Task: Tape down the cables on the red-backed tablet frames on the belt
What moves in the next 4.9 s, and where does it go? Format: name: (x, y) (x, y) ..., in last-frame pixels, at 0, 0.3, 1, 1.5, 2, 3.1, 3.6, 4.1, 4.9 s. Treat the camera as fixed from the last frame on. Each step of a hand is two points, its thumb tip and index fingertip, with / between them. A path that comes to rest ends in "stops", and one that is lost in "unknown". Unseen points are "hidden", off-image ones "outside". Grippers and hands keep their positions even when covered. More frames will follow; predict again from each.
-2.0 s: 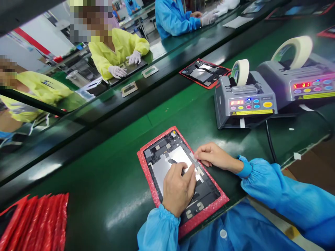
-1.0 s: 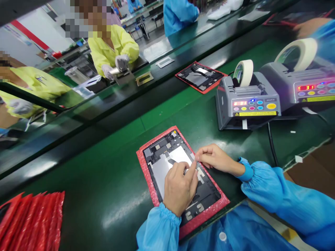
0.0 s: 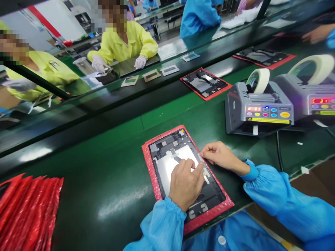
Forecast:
tablet frame on red bubble wrap: (206, 84) (206, 84) (206, 84) (206, 84) (206, 84) (191, 82) (197, 129) (192, 180) (188, 182)
left hand: (201, 171)/(204, 164) (201, 172)/(204, 164) (205, 174)/(205, 161) (205, 173)/(204, 163) (202, 158)/(198, 167) (179, 87)/(176, 91) (169, 136)/(163, 136) (157, 188)/(149, 181) (160, 178)/(156, 165)
right hand: (201, 155)/(203, 157) (201, 156)/(203, 158) (200, 155)/(202, 156) (199, 153)/(202, 155) (202, 147)/(202, 150) (197, 150)/(194, 138) (219, 131)/(202, 134) (214, 175)/(209, 163) unknown

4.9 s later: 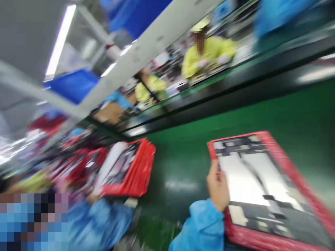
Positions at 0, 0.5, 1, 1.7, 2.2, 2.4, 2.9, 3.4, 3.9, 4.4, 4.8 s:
tablet frame on red bubble wrap: (264, 187) (262, 185) (259, 182) stops
small strip of white tape: hidden hidden (302, 155) (236, 151) (239, 147) (241, 145) hidden hidden hidden hidden hidden
small strip of white tape: hidden hidden hidden outside outside outside outside outside (284, 162) (280, 167) (279, 168)

